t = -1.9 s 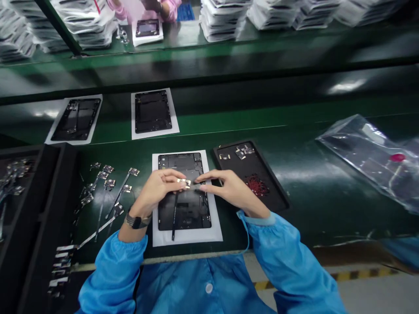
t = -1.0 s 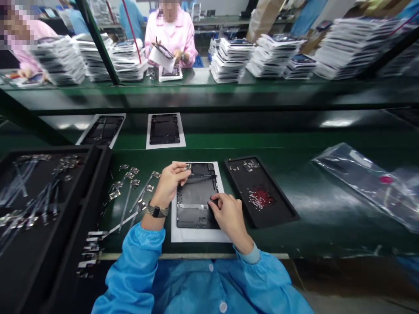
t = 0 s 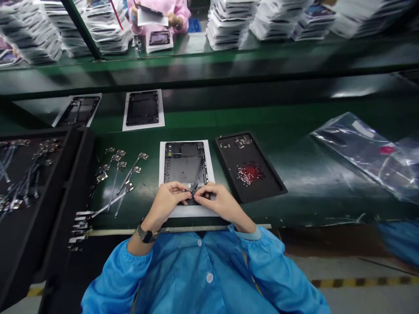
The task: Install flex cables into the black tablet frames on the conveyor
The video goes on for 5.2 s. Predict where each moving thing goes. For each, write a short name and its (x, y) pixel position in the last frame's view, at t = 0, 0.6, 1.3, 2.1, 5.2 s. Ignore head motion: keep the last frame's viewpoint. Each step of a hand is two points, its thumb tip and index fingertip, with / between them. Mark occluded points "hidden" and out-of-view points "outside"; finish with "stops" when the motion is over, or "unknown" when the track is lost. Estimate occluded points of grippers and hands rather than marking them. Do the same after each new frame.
flex cable with metal connector: (198, 173) (198, 179) (195, 178) (197, 180) (173, 114)

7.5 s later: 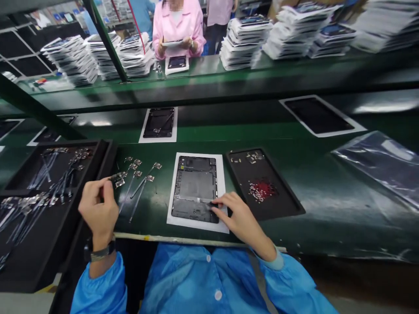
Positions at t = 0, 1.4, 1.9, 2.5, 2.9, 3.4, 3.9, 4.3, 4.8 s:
flex cable with metal connector: (110, 179) (201, 188) (201, 184) (211, 192) (212, 192) (212, 190) (212, 192) (213, 193) (210, 190)
left hand: (107, 181)/(110, 181) (195, 201)/(192, 200) (196, 202)/(193, 200) (205, 208)/(203, 206) (207, 209)/(205, 199) (207, 209)/(205, 206) (205, 210)/(206, 211) (205, 210)/(206, 211) (206, 210)/(205, 207)
right hand: (214, 206)/(212, 205) (209, 211)/(209, 215) (212, 206)/(211, 211) (207, 210)/(210, 215) (206, 211)/(211, 215) (208, 209)/(211, 215) (207, 213)/(210, 216) (207, 212)/(211, 216) (206, 209)/(209, 214)

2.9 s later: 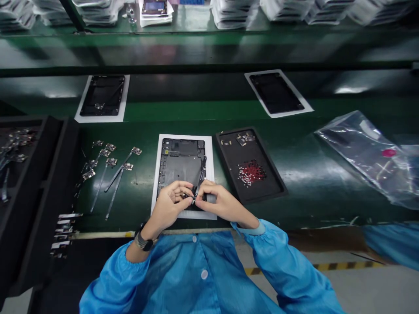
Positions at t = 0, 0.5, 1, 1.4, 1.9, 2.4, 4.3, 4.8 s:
black tablet frame on white sheet: (276, 92) (276, 92) (276, 92) (276, 92) (276, 92) (276, 92) (276, 92) (275, 61)
flex cable with metal connector: (200, 178) (199, 176) (199, 178) (200, 180) (197, 178) (198, 179) (138, 99) (138, 99)
left hand: (195, 199)/(192, 187) (194, 199)/(193, 195) (192, 200)/(193, 200) (193, 200)/(193, 200) (194, 199)/(192, 197) (196, 200)/(194, 198) (194, 84)/(193, 87) (220, 92)/(210, 93)

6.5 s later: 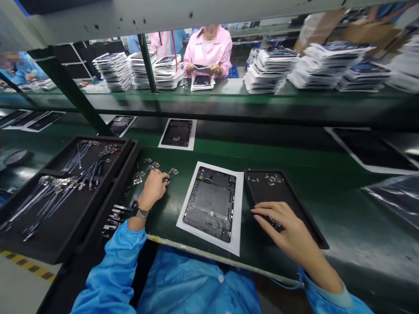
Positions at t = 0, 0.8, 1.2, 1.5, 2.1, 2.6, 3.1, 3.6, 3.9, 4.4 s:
flex cable with metal connector: hidden (155, 213) (167, 177) (208, 194) (224, 206) (223, 206) (222, 206) (225, 206) (228, 207) (233, 207)
flex cable with metal connector: (168, 181) (166, 185) (161, 187) stops
left hand: (166, 182)/(169, 179) (162, 188)/(162, 186) (156, 183)/(154, 176) (197, 209)/(193, 206) (217, 226)/(211, 223) (218, 229)/(211, 226) (218, 230)/(212, 227) (220, 229)/(214, 227) stops
right hand: (259, 216)/(253, 214) (221, 226)/(215, 225) (219, 225)/(217, 230) (217, 227)/(217, 233) (218, 228)/(218, 236) (218, 232)/(218, 238) (218, 231)/(218, 239) (218, 230)/(219, 236) stops

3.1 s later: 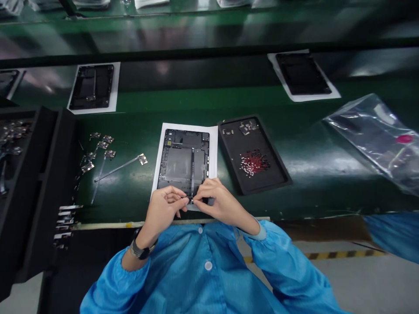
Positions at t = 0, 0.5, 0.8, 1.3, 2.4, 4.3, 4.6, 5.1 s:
black tablet frame on white sheet: (184, 165) (184, 165) (184, 165) (184, 165) (180, 171) (125, 89) stops
black tablet frame on white sheet: (302, 74) (302, 74) (302, 74) (302, 74) (302, 74) (262, 70) (258, 72) (251, 71)
flex cable with metal connector: (192, 174) (194, 175) (196, 175) (200, 174) (125, 92) stops
left hand: (192, 200)/(185, 197) (193, 199)/(187, 197) (196, 201)/(188, 198) (194, 200)/(191, 196) (172, 173)/(175, 171) (243, 75)/(233, 75) (241, 72)/(231, 72) unknown
right hand: (192, 199)/(193, 206) (192, 199)/(195, 204) (192, 200)/(196, 204) (192, 200)/(196, 203) (211, 183)/(206, 178) (267, 132)/(259, 135) (268, 134)/(258, 135) (279, 130)/(272, 133)

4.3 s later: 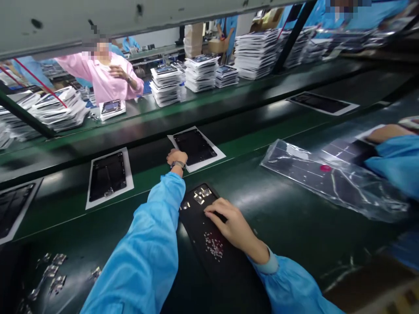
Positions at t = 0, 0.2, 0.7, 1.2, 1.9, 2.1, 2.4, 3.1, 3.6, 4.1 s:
black tablet frame on white sheet: (195, 147) (194, 147) (189, 148) (183, 148) (149, 256) (151, 252) stops
flex cable with metal connector: (56, 313) (56, 313) (56, 313) (56, 313) (56, 313) outside (58, 312) outside (130, 239) outside
right hand: (207, 210)/(203, 214) (208, 212)/(201, 215) (213, 210)/(209, 213) (213, 213)/(210, 214) (201, 224)/(206, 216) (198, 232)/(204, 218) (188, 248)/(197, 235) (150, 264)/(159, 262) (148, 265)/(154, 266) (140, 293)/(150, 295)

